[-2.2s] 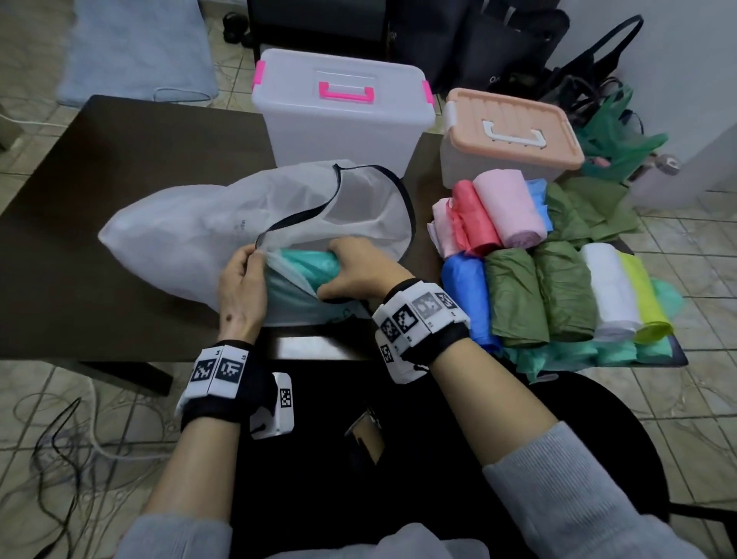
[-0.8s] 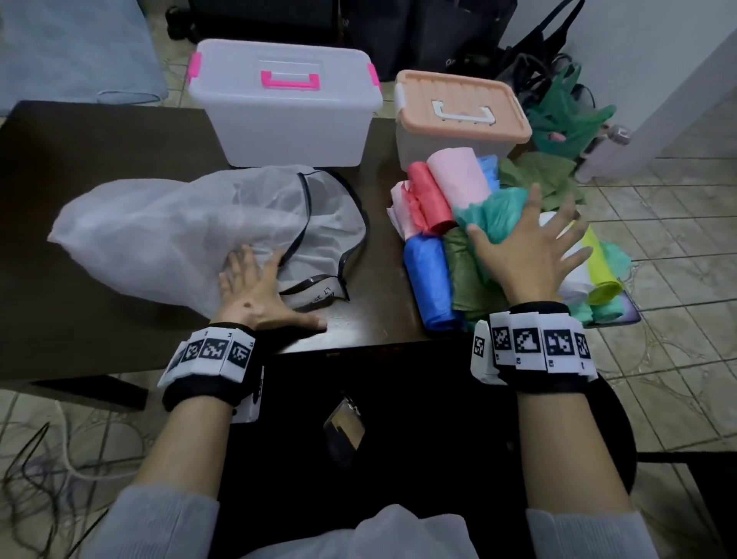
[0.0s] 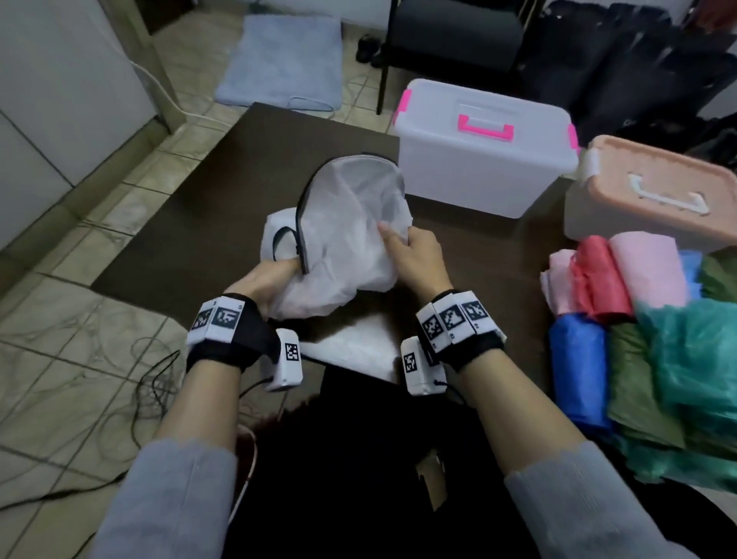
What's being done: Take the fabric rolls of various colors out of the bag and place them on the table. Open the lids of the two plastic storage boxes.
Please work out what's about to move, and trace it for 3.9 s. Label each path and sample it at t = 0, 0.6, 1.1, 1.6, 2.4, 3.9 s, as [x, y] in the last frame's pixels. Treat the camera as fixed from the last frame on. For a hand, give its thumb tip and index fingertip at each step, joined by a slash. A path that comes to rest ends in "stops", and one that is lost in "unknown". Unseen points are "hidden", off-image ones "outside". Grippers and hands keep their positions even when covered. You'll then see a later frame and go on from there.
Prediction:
white mesh bag with black trim: [340, 236] [312, 233] [301, 177] [293, 140] [309, 117] [309, 117]
large clear box with pink latches: [478, 173] [478, 173] [478, 163] [466, 189] [437, 223] [431, 238]
clear lid with pink handle: [486, 124] [486, 124] [484, 124] [464, 146] [446, 175] [477, 78]
left hand: [311, 255]/[311, 274] [359, 256]/[323, 218] [354, 207]/[321, 172] [343, 171]/[302, 141] [349, 92]/[343, 134] [325, 132]/[322, 145]
right hand: [379, 223]/[388, 250] [397, 183]/[436, 179] [426, 156]/[440, 114] [414, 164]/[412, 132] [537, 162]/[552, 178] [510, 51]/[509, 31]

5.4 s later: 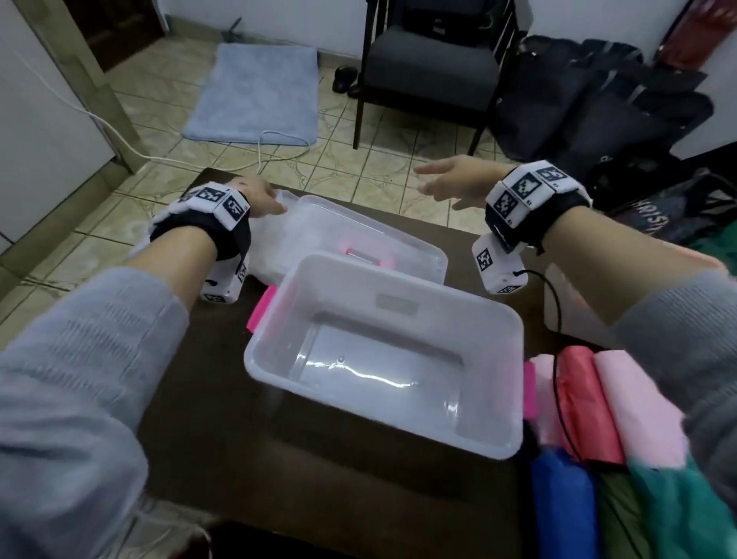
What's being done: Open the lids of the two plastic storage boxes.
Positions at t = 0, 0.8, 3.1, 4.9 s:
clear lid with pink handle: [359, 244] [391, 260] stops
peach lid with white handle: [697, 256] [620, 276] [567, 268] hidden
small clear box with white latches: [587, 305] [646, 331] [550, 315] hidden
left hand: [282, 208]/[269, 202] [585, 258]/[589, 262] [536, 202]/[501, 246] unknown
right hand: [422, 191]/[417, 170] outside [549, 305]/[541, 282] unknown

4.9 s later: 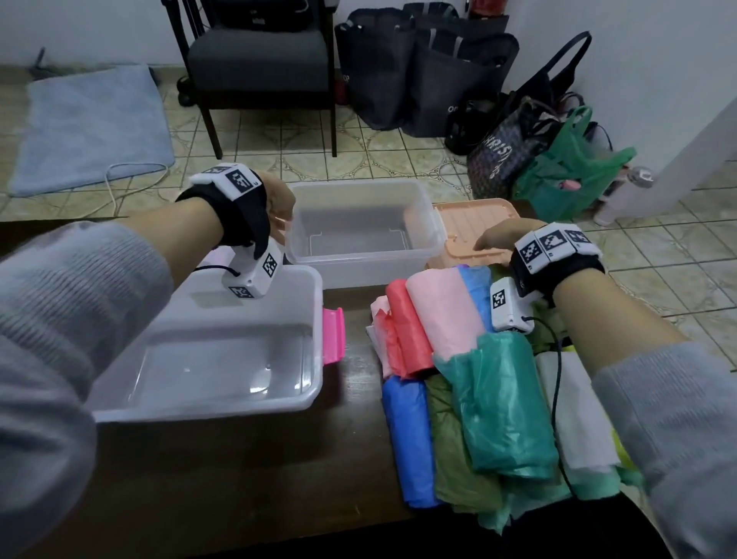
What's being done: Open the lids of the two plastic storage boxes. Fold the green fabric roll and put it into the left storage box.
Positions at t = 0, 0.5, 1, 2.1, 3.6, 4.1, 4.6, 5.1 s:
teal green fabric roll: [502, 403] [502, 403] [502, 403] [502, 403] [502, 403] [481, 386] [291, 405] [291, 419]
large clear box with pink latches: [207, 346] [207, 346] [208, 347] outside outside stops

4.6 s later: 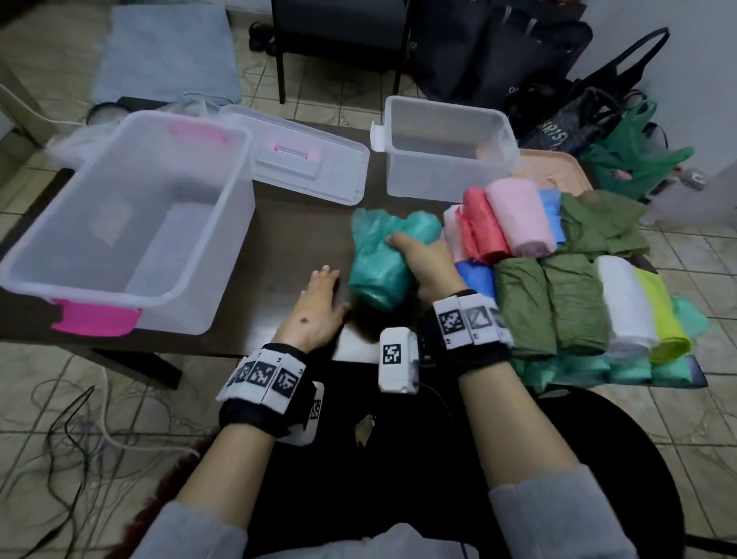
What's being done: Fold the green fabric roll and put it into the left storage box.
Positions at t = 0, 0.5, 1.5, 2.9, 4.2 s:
teal green fabric roll: [386, 256] [377, 271] [356, 252] [341, 255] [342, 276]
left hand: [343, 299]/[333, 264] [376, 296]/[365, 262] [359, 262]/[332, 263] [338, 219]/[337, 218] [371, 274]/[369, 237]
right hand: [377, 239]/[399, 245] [425, 225]/[421, 250] [379, 251]/[375, 264] [362, 305]/[327, 290] [346, 341]/[332, 320]

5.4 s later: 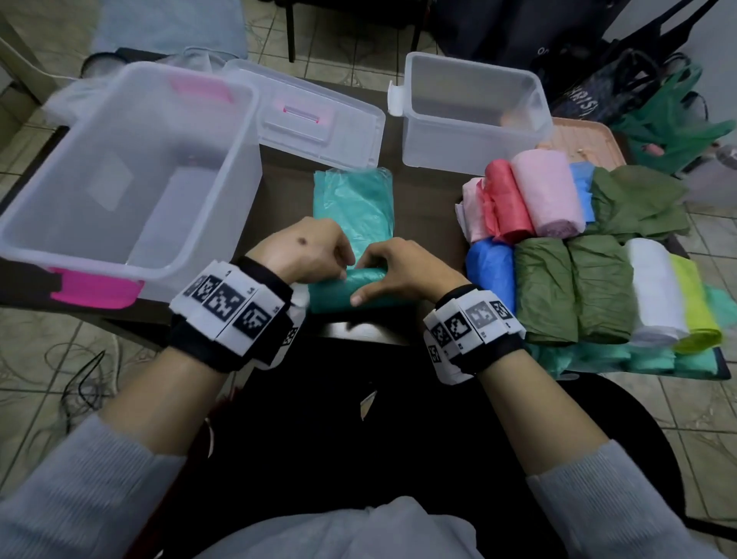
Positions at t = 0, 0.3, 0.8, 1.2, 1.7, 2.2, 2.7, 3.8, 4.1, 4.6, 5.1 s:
teal green fabric roll: [352, 254] [353, 248] [356, 245] [361, 233] [365, 238] [371, 258] [365, 237] [352, 278] [365, 270] [361, 270] [353, 266]
left hand: [340, 274]/[352, 260] [350, 310]/[350, 263] [349, 293]/[350, 269] [353, 285]/[356, 249] [352, 284]/[356, 251] [358, 294]/[359, 263] [361, 273]/[348, 255] [355, 277]/[359, 255] [352, 275]/[360, 248] [351, 273]/[363, 247] [357, 221]/[359, 196]
right hand: [349, 302]/[356, 273] [345, 284]/[353, 252] [376, 279]/[368, 268] [369, 264]/[369, 253] [378, 268]/[370, 240] [374, 291]/[363, 262] [369, 271]/[366, 254] [362, 301]/[373, 269] [360, 285]/[364, 253] [350, 296]/[369, 262] [354, 285]/[367, 252]

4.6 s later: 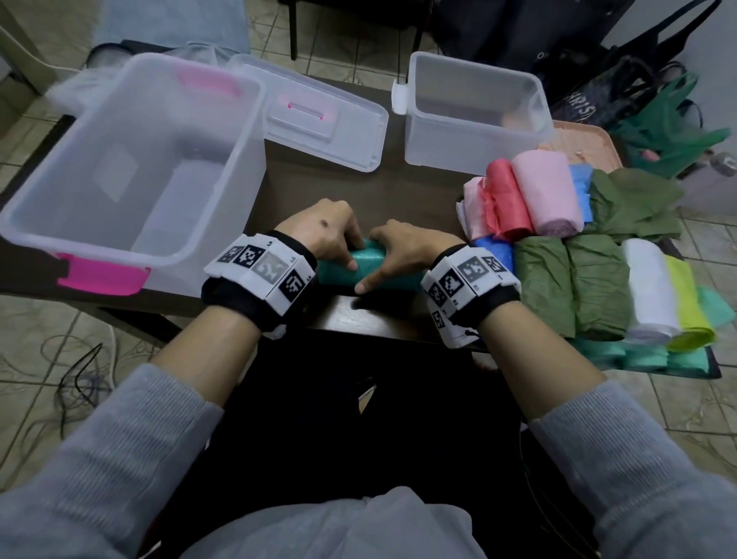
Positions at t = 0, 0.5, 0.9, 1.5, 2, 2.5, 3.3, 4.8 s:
teal green fabric roll: [364, 264] [356, 261] [330, 240] [71, 133] [143, 243] [141, 270] [151, 261] [151, 261]
large clear box with pink latches: [143, 175] [143, 175] [143, 175] [135, 170] [149, 155] [147, 156] [148, 168] [159, 188]
left hand: [354, 268]/[365, 242] [362, 216]/[364, 191] outside outside/[37, 233] outside/[26, 229] outside/[27, 234] outside/[26, 217] [402, 272]/[367, 225]
right hand: [352, 290]/[371, 257] [356, 280]/[369, 248] [325, 244]/[338, 230] [76, 151]/[111, 109] [148, 256]/[160, 215] [134, 270]/[162, 252] [211, 184]/[244, 122] [497, 226]/[512, 216]

